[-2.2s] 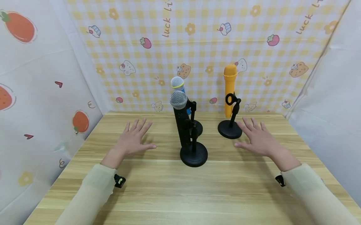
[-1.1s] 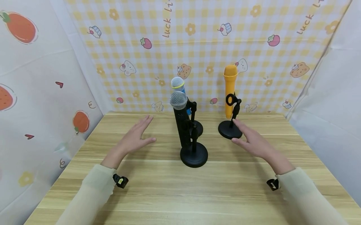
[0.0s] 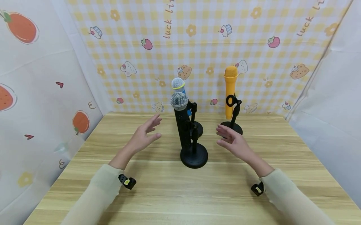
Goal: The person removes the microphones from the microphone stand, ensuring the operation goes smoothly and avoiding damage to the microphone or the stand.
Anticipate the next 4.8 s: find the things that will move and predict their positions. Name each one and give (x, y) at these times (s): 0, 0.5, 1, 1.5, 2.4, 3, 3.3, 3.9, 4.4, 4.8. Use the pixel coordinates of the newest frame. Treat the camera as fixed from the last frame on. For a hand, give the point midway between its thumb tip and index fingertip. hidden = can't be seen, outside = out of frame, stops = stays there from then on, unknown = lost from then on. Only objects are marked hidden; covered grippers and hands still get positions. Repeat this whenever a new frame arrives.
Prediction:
left hand: (159, 123) (163, 121) (166, 119) (170, 115) (175, 112) (179, 113) stops
right hand: (216, 133) (207, 136) (201, 137) (196, 136) (192, 137) stops

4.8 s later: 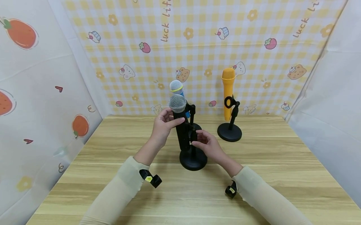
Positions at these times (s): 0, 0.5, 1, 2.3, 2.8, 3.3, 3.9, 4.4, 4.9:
left hand: (178, 115) (179, 115) (179, 115) (177, 113) (176, 112) (175, 111) (174, 111) stops

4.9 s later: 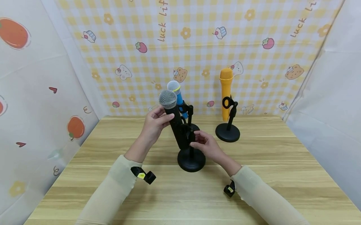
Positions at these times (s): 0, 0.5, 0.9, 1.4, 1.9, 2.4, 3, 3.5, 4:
black microphone with silver mesh head: (176, 120) (175, 119) (174, 118) (173, 118) (173, 118) (172, 118) (172, 118) (172, 119) (151, 113)
left hand: (170, 110) (169, 109) (167, 108) (166, 108) (165, 108) (165, 107) (164, 107) (163, 108) (144, 100)

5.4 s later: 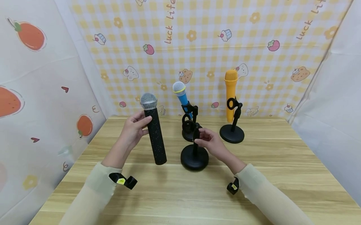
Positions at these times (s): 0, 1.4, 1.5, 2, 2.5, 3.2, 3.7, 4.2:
black microphone with silver mesh head: (155, 129) (136, 151) (135, 153) (132, 159) (128, 163) (126, 166) (125, 167) (124, 168)
black round-base microphone stand: (195, 144) (180, 135) (179, 133) (172, 130) (167, 126) (165, 123) (164, 122) (162, 120)
left hand: (149, 115) (134, 135) (133, 136) (131, 141) (128, 146) (126, 148) stops
right hand: (194, 136) (177, 126) (176, 125) (169, 121) (162, 118) (160, 114) (159, 113) (157, 112)

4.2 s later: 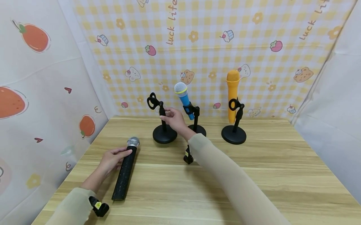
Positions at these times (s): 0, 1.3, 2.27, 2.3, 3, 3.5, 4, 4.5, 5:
right hand: (159, 112) (159, 114) (158, 115) (158, 115) (159, 115) (159, 115) (160, 116) (163, 117) (165, 120)

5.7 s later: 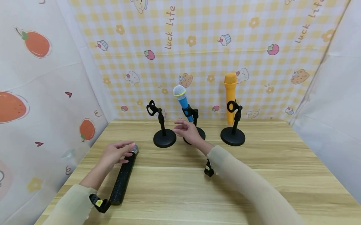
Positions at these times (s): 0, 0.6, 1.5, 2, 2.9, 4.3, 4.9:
left hand: (131, 143) (147, 136) (166, 125) (172, 118) (180, 106) (181, 101) (181, 101)
right hand: (172, 127) (180, 125) (195, 121) (200, 119) (197, 117) (193, 116) (193, 116)

